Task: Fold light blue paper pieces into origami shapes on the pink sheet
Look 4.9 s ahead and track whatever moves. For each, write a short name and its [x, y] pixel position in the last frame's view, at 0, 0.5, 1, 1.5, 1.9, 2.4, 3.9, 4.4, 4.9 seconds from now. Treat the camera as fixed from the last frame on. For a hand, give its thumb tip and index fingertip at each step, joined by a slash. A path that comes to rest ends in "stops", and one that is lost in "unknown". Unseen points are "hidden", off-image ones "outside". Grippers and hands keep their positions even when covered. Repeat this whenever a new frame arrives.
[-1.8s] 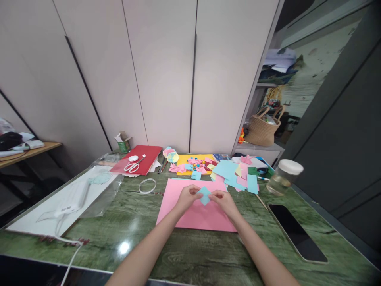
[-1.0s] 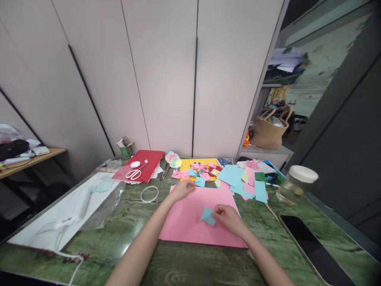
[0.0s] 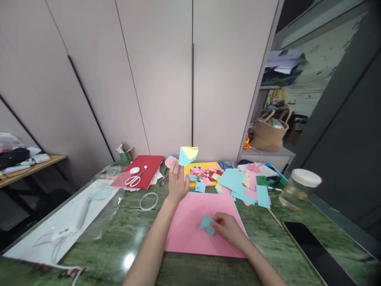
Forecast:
light blue folded paper: [207, 225] [208, 224] [208, 223] [208, 224] [208, 224] [208, 223] [209, 218] [212, 215] [210, 218]
yellow and blue paper ball: [188, 155] [187, 155] [184, 150] [171, 146] [177, 157] hidden [176, 168] stops
left hand: [188, 177]/[183, 163] [176, 166]/[183, 161] [171, 163]/[181, 157] [155, 160]/[168, 153] [168, 165]/[171, 161] unknown
right hand: [214, 223]/[214, 228] [215, 222]/[214, 226] [215, 223]/[214, 227] [216, 223]/[214, 227] [215, 223]/[214, 227] [215, 223]/[215, 227] [216, 217]/[217, 223] stops

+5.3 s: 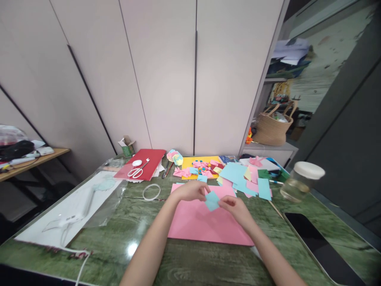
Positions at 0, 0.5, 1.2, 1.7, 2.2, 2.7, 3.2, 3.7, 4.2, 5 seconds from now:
light blue folded paper: [212, 201] [212, 198] [214, 195] [215, 193] [216, 197] [217, 200] [213, 200] [215, 202] [213, 195] [216, 202]
left hand: [205, 201]/[209, 195] [207, 196]/[211, 192] [208, 199]/[204, 197] [209, 202]/[215, 192] [210, 200]/[214, 196] [213, 201]/[215, 200] [209, 198]/[212, 199] [216, 196]/[213, 202] [213, 193]/[211, 197] [217, 198]/[213, 202]
right hand: [219, 202]/[220, 206] [220, 201]/[221, 204] [224, 203]/[220, 196] [226, 202]/[223, 198] [226, 198]/[224, 196] [223, 199]/[220, 197] [222, 199]/[222, 197] [222, 200]/[221, 196] [225, 202]/[220, 195] [224, 199]/[224, 193]

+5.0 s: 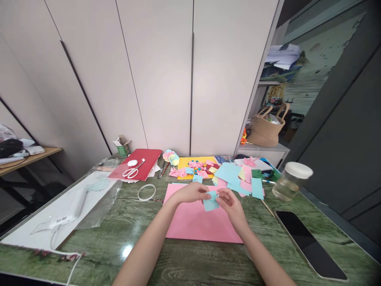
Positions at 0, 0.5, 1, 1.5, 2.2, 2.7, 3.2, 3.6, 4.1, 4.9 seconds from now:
left hand: [211, 198]/[208, 201] [212, 200]/[216, 194] [210, 199]/[215, 192] [212, 201]/[215, 194] [215, 204]/[216, 198] [216, 203]/[217, 198] [217, 198]/[216, 196] [217, 195]/[213, 195] [197, 177]/[199, 175] [209, 190]/[211, 187]

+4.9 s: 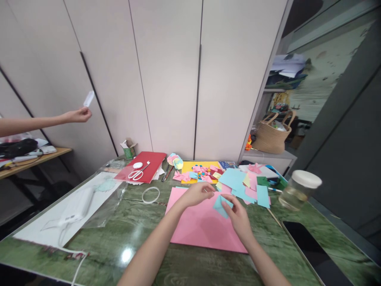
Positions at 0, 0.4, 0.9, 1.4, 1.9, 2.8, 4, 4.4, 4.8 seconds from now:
left hand: [214, 194]/[215, 192] [215, 202]/[220, 202] [221, 202]/[221, 203] [220, 203]/[220, 205] [220, 199]/[218, 202] [223, 208]/[223, 204] [221, 199]/[221, 193] [221, 199]/[222, 194] [223, 201]/[224, 195]

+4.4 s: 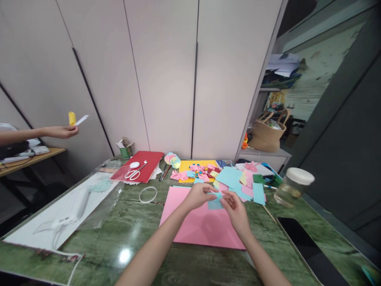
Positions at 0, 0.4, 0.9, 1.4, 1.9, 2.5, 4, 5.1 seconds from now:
right hand: [223, 200]/[223, 193] [223, 200]/[224, 193] [224, 199]/[224, 193] [225, 199]/[224, 193] [225, 199]/[224, 193] [225, 199]/[225, 193] [221, 202]/[219, 201] [218, 203]/[217, 201]

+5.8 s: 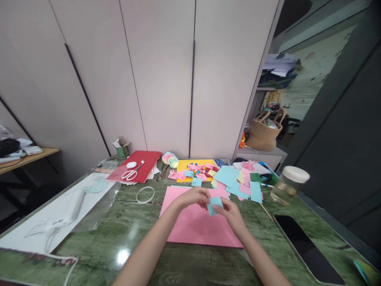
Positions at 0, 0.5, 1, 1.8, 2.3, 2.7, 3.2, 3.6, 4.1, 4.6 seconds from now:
light blue folded paper: [214, 206] [213, 208] [216, 206] [217, 202] [220, 198] [221, 203] [220, 207] [219, 211] [218, 214] [216, 212]
left hand: [211, 203]/[210, 201] [212, 206]/[208, 204] [212, 203]/[211, 205] [212, 203]/[211, 204] [213, 202]/[214, 195] [213, 201]/[215, 197] [212, 203]/[216, 199] [216, 205]/[218, 202] [213, 206]/[216, 205] [213, 204]/[214, 203]
right hand: [215, 206]/[213, 207] [213, 208]/[211, 209] [216, 205]/[217, 208] [217, 202]/[215, 203] [220, 199]/[218, 200] [220, 200]/[219, 204] [219, 201]/[219, 204] [218, 203]/[220, 207] [217, 205]/[218, 209] [215, 204]/[215, 208]

